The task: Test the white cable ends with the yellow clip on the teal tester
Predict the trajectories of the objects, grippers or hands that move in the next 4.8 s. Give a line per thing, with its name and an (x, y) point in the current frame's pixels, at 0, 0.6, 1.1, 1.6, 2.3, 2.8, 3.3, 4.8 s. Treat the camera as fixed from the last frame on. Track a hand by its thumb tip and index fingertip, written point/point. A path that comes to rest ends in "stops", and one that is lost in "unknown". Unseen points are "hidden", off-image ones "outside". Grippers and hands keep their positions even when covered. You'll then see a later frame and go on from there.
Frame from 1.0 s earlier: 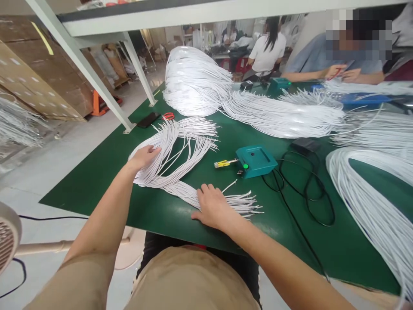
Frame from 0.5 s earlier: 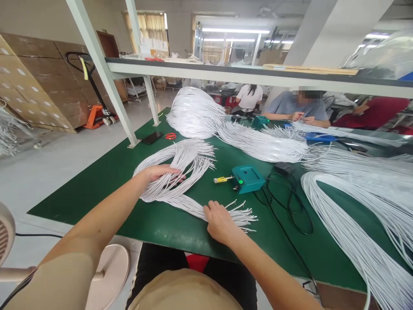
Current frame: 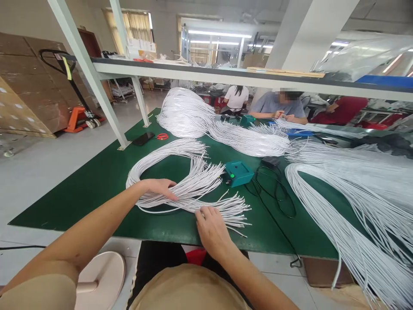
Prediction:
bundle of white cables: (158, 191) (139, 240) (157, 259) (178, 282) (294, 284) (278, 228) (276, 217) (262, 202)
left hand: (177, 199)/(181, 192) (175, 253)/(183, 239) (198, 309)/(214, 258) (136, 236)/(156, 224) (187, 145)/(214, 141) (183, 126)/(194, 119) (199, 129)/(210, 128) unknown
right hand: (200, 221)/(196, 216) (184, 267)/(187, 272) (219, 251)/(215, 237) (241, 250)/(229, 234) outside outside/(367, 199) (406, 246)/(374, 223) (378, 193)/(361, 182)

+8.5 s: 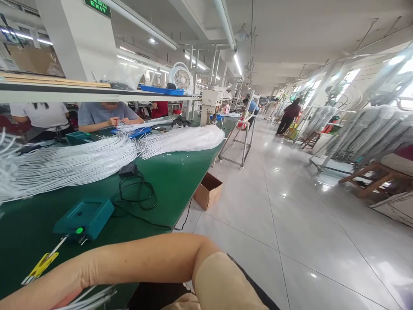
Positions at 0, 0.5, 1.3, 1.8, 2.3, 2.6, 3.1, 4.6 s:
teal tester with yellow clip: (85, 219) (85, 219) (78, 216) (121, 192) (139, 188) (140, 187) (153, 179) (153, 179)

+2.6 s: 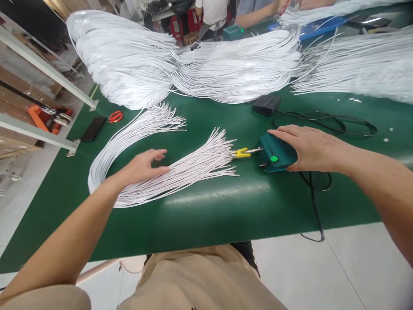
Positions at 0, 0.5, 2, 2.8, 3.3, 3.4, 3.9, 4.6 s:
bundle of white cables: (126, 189) (140, 195) (146, 164) (144, 167) (150, 166) (149, 166) (137, 167) (124, 164)
teal tester with yellow clip: (277, 152) (307, 153) stops
left hand: (166, 167)/(164, 150) (139, 142)/(120, 129) (137, 163)/(145, 163) (136, 161)/(145, 163) (153, 133)/(143, 118) (150, 133)/(143, 120) (130, 134)/(127, 125) (155, 178)/(152, 153)
right hand: (286, 165)/(272, 131) (256, 187)/(244, 167) (198, 183)/(197, 167) (199, 180)/(196, 170) (199, 176)/(194, 165) (198, 175)/(194, 164) (199, 175)/(192, 163) (221, 172)/(212, 153)

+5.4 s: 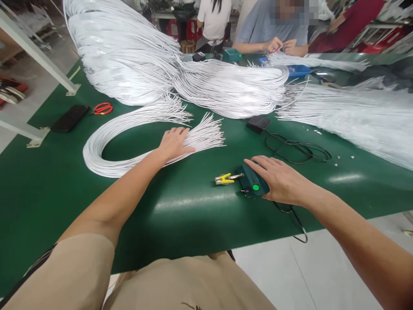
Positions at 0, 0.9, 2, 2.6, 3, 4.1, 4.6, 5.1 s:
teal tester with yellow clip: (255, 180) (243, 164) stops
small bunch of white cables: hidden (179, 163) (180, 132) (176, 178) (177, 173) (180, 179) (178, 179) (182, 179)
left hand: (193, 147)/(187, 129) (181, 170)/(181, 168) (190, 137)/(194, 140) (187, 171)/(186, 174) (193, 176)/(186, 174) (192, 185)/(188, 183) (191, 183)/(188, 180) (192, 185)/(193, 182)
right hand: (259, 188)/(245, 161) (174, 213)/(172, 208) (176, 206)/(173, 208) (188, 163)/(190, 163) (187, 168)/(190, 170) (190, 168)/(192, 177) (192, 174)/(193, 177) (194, 177)/(194, 179)

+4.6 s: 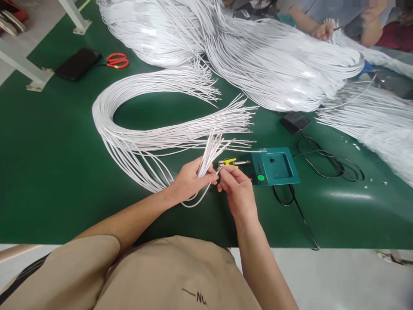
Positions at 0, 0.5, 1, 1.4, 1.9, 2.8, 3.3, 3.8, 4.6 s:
small bunch of white cables: (203, 169) (206, 170) (206, 168) (209, 162) (210, 161) (204, 162) (205, 163) (202, 165) (205, 166)
left hand: (217, 177)/(213, 173) (218, 180)/(219, 177) (221, 178)/(221, 170) (222, 171)/(220, 164) (219, 171)/(216, 169) (219, 171)/(216, 161) (219, 170)/(216, 165) (218, 173)/(210, 170) (218, 177)/(212, 173)
right hand: (223, 169)/(220, 171) (222, 171)/(221, 173) (223, 173)/(218, 178) (239, 165)/(236, 166) (242, 162)/(238, 167) (216, 188)/(213, 182) (218, 176)/(219, 176) (221, 166)/(216, 169) (224, 162)/(220, 172)

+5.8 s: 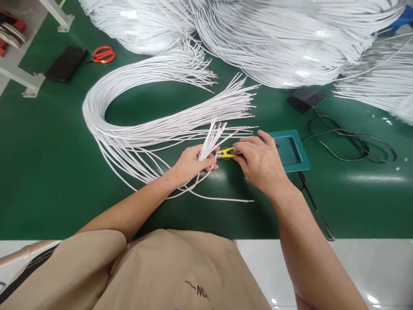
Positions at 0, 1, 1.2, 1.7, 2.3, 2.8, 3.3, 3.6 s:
small bunch of white cables: (203, 155) (201, 154) (199, 154) (193, 155) (188, 153) (190, 153) (195, 156) (197, 157)
left hand: (218, 160)/(218, 151) (214, 162)/(213, 153) (213, 162)/(211, 151) (208, 155)/(209, 151) (206, 158)/(197, 153) (208, 160)/(196, 158) (211, 166)/(204, 163) (212, 168)/(207, 165)
right hand: (238, 153)/(235, 155) (249, 146)/(254, 130) (206, 176)/(203, 176) (191, 182)/(199, 185) (194, 182)/(202, 195) (206, 164)/(208, 166) (215, 156)/(214, 159) (220, 148)/(213, 157)

